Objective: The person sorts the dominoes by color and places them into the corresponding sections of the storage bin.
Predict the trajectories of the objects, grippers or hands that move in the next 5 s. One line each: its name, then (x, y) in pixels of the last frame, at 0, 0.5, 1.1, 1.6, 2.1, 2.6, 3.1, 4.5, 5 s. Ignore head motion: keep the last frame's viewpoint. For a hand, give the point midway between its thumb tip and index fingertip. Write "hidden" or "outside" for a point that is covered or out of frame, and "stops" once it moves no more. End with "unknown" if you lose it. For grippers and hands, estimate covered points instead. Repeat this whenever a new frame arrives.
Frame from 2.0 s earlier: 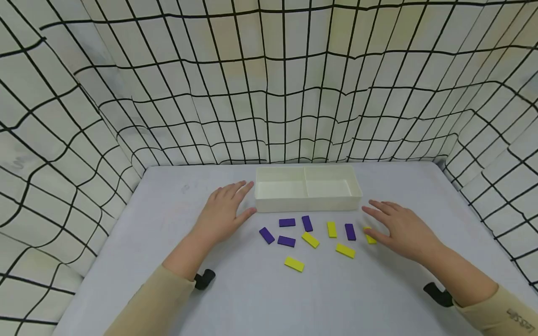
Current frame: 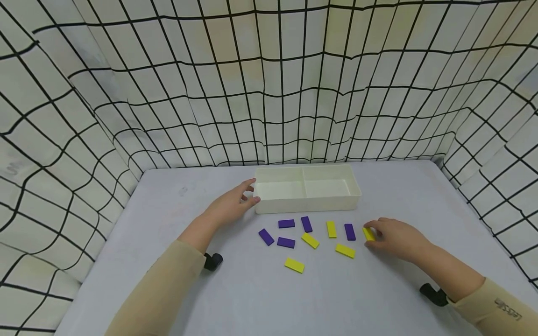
yellow domino: (369, 234) (371, 235) (373, 235) (374, 232) (374, 227) (365, 217) (352, 204) (296, 182) (282, 188)
right hand: (354, 238) (357, 238) (359, 237) (360, 233) (358, 226) (353, 218) (341, 206) (287, 183) (273, 188)

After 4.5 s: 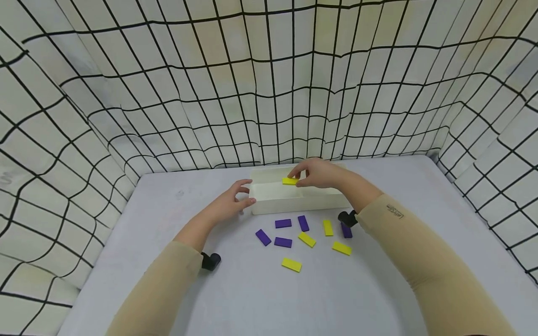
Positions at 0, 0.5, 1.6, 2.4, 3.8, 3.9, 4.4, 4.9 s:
yellow domino: (290, 181) (276, 187) (269, 195) stops
right hand: (282, 183) (268, 188) (260, 193) (258, 190) (296, 198) (299, 201) (315, 227) (328, 244)

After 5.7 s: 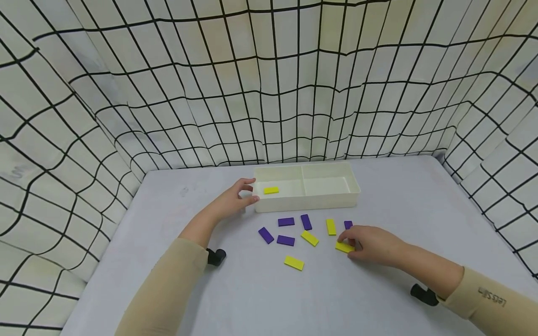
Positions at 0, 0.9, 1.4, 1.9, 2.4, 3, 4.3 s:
yellow domino: (345, 247) (341, 231) (328, 209) (311, 193) (302, 183) (295, 180) (288, 188)
right hand: (332, 250) (331, 232) (317, 211) (300, 195) (290, 185) (285, 182) (277, 186)

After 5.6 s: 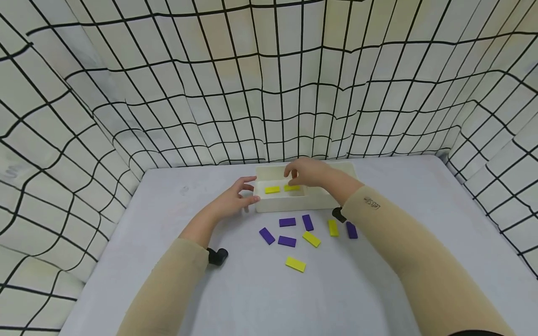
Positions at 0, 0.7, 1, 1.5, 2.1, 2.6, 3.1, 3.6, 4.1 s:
right hand: (277, 182) (294, 185) (306, 194) (321, 211) (323, 224) (319, 228) stops

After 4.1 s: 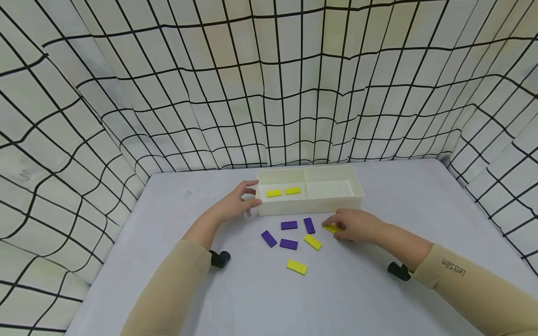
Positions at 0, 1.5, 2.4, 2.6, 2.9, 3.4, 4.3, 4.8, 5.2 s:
yellow domino: (332, 228) (323, 202) (294, 186) stops
right hand: (318, 232) (311, 205) (283, 188) (280, 186) (279, 185) (279, 184) (279, 185) (278, 185) (282, 182)

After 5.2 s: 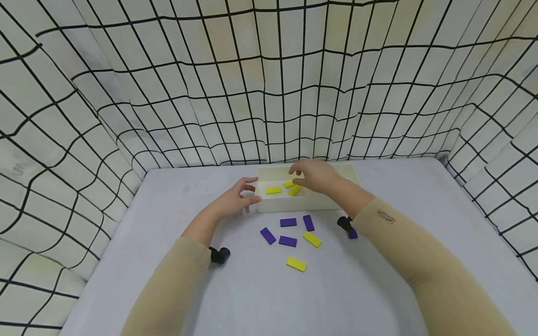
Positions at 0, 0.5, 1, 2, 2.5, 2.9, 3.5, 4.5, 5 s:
yellow domino: (312, 239) (312, 239) (312, 239) (311, 238) (311, 238) (311, 238) (310, 224) (298, 195) (289, 183)
right hand: (281, 179) (291, 191) (298, 211) (298, 239) (297, 240) (297, 240) (296, 226) (286, 199) (276, 188)

